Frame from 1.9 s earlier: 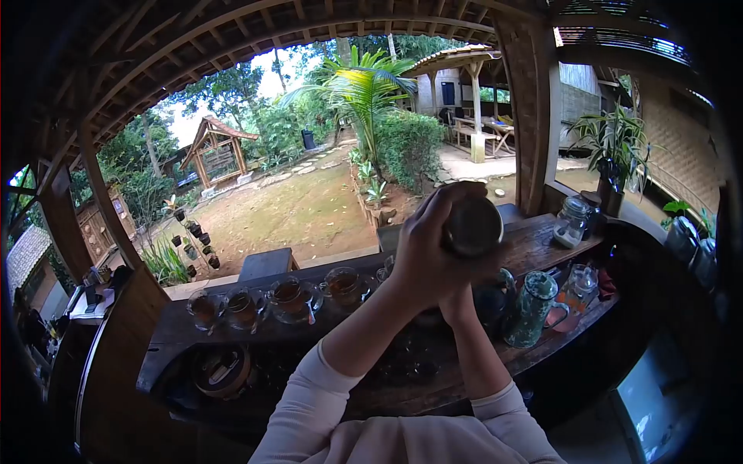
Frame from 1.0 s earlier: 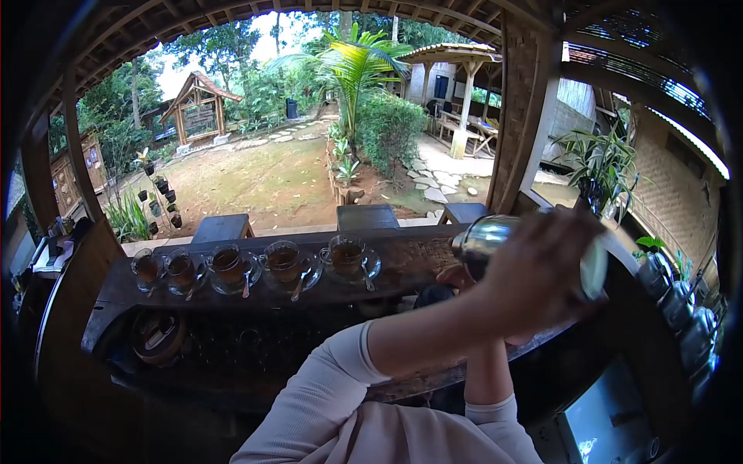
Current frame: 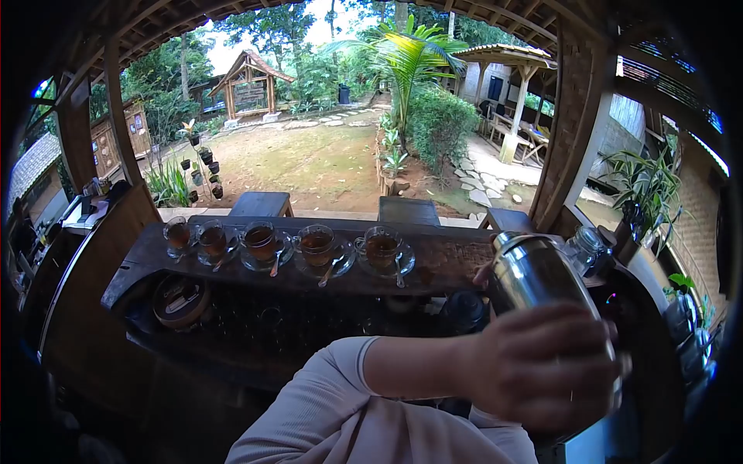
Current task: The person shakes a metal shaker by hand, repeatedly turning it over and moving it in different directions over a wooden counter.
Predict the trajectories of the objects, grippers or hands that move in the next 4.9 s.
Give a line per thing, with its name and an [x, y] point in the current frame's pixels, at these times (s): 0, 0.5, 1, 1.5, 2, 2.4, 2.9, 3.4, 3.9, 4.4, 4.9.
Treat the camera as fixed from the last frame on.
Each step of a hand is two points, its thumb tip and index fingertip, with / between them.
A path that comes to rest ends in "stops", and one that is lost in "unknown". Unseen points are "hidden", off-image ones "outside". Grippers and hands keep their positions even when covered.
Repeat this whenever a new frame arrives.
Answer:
stainless steel cocktail shaker: [548, 299] [492, 270] [372, 243] [193, 300] [146, 348] [133, 373] [128, 324] [116, 298] [127, 306] [153, 341] [262, 329]
left hand: [580, 388]/[603, 361] [554, 329]/[562, 271] [374, 300]/[333, 230] [164, 375]/[108, 324] [135, 359]/[103, 339] [155, 441]/[126, 435] [116, 356]/[93, 347] [111, 320]/[69, 298] [114, 314]/[85, 290] [142, 379]/[119, 361] [182, 332]/[190, 285]

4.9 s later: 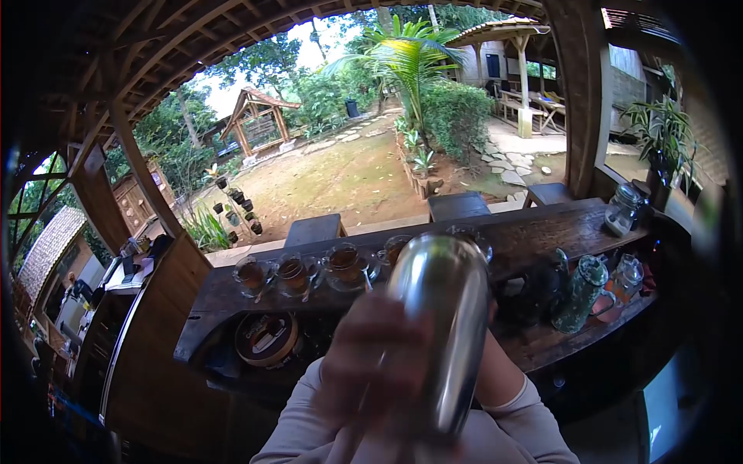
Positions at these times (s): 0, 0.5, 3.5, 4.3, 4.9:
stainless steel cocktail shaker: [435, 331] [547, 235] [261, 399] [248, 427] [285, 392]
left hand: [378, 357]/[376, 309] [597, 274]/[585, 210] [219, 359]/[218, 321] [209, 379]/[229, 345] [235, 359]/[265, 321]
right hand: [479, 292]/[445, 250] [563, 268]/[541, 238] [239, 430]/[208, 399] outside [294, 430]/[259, 413]

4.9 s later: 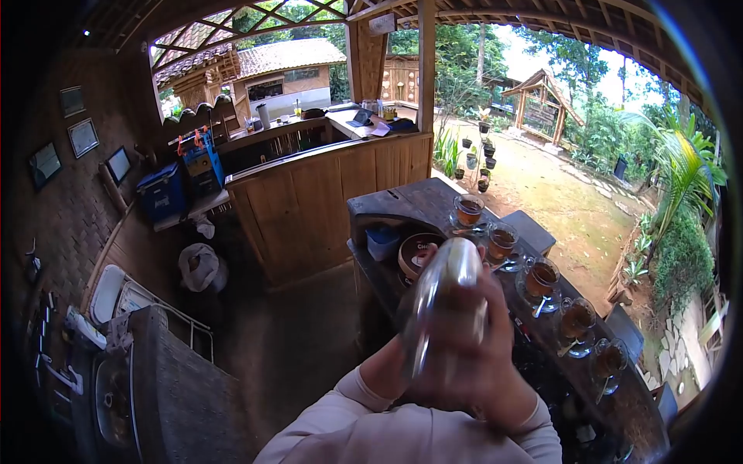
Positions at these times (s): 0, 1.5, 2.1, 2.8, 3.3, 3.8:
stainless steel cocktail shaker: [443, 311] [407, 299] [401, 254] [391, 293] [359, 245] [405, 245]
left hand: [427, 250]/[480, 252] [402, 234]/[458, 230] [385, 246]/[441, 241] [385, 237]/[433, 232] [346, 226]/[402, 224] [415, 241]/[447, 238]
right hand: [424, 340]/[428, 303] [381, 361]/[370, 347] [383, 286]/[382, 261] [360, 332]/[344, 310] [345, 270]/[338, 246] [362, 277]/[360, 245]

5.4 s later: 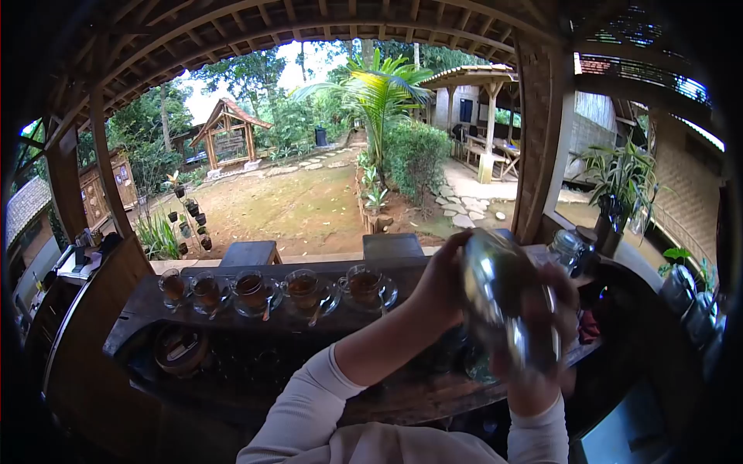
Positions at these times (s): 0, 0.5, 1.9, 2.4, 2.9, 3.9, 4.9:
stainless steel cocktail shaker: [509, 302] [594, 311] [195, 298] [120, 363] [98, 369] [168, 335] [404, 342]
left hand: [462, 232]/[498, 234] [547, 210]/[581, 214] [196, 300]/[224, 277] [129, 311]/[157, 299] [92, 337]/[104, 317] [172, 332]/[191, 305] [351, 269]/[402, 265]
right hand: [490, 323]/[522, 286] [592, 311]/[634, 283] [160, 311]/[165, 274] [105, 403]/[91, 406] [104, 402]/[87, 385] [160, 361]/[142, 339] [392, 386]/[408, 379]

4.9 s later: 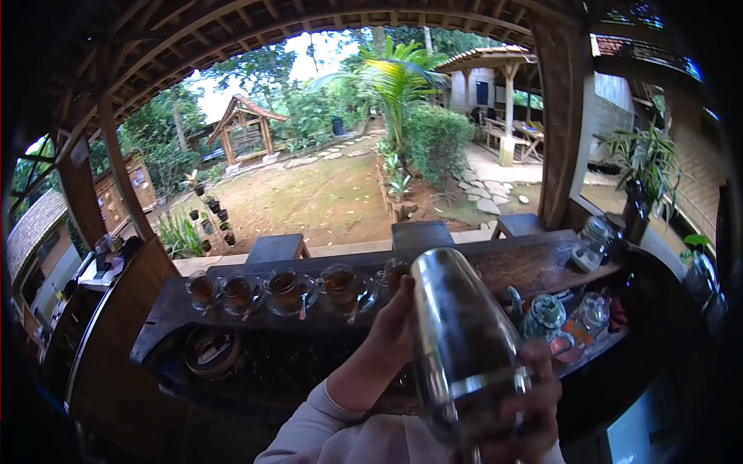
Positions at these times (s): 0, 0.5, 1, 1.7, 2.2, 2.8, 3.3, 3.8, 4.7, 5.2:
stainless steel cocktail shaker: [467, 346] [527, 374] [559, 328] [395, 347] [209, 386] [122, 425] [142, 445] [166, 455] [167, 448] [154, 398]
left hand: [403, 269]/[454, 262] [451, 282]/[509, 266] [520, 260]/[558, 276] [364, 250]/[430, 258] [185, 336]/[218, 307] [133, 413]/[115, 402] [123, 417]/[120, 392] [124, 410]/[145, 374] [131, 405]/[143, 366] [147, 381]/[160, 352]
right hand: [461, 394]/[483, 388] [543, 353]/[593, 316] [558, 386]/[633, 344] [368, 358]/[392, 315] [210, 419]/[190, 417] [140, 461]/[118, 443] outside [162, 463]/[137, 454] outside [149, 425]/[134, 416]

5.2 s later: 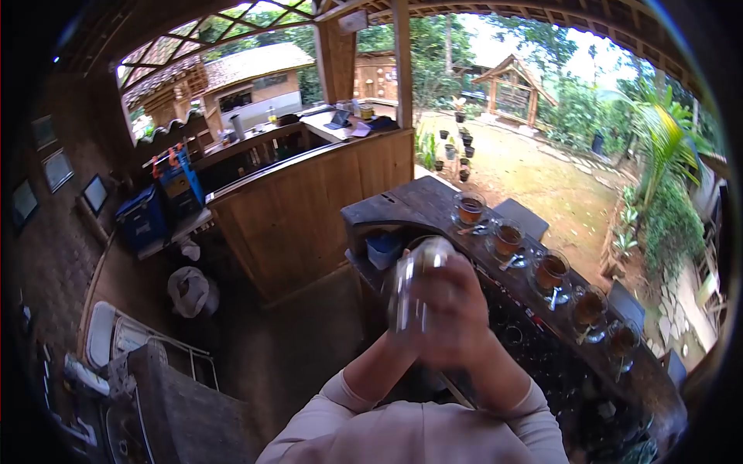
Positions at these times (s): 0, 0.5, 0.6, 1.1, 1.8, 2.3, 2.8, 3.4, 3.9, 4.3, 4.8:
stainless steel cocktail shaker: [420, 290] [539, 281] [558, 312] [640, 442] hidden hidden hidden hidden hidden hidden [581, 315]
left hand: [397, 259]/[444, 247] [516, 268]/[539, 269] [544, 265]/[578, 279] [672, 347]/[682, 382] unknown
right hand: [415, 323]/[412, 306] [528, 305]/[550, 278] [546, 340]/[565, 321] outside unknown

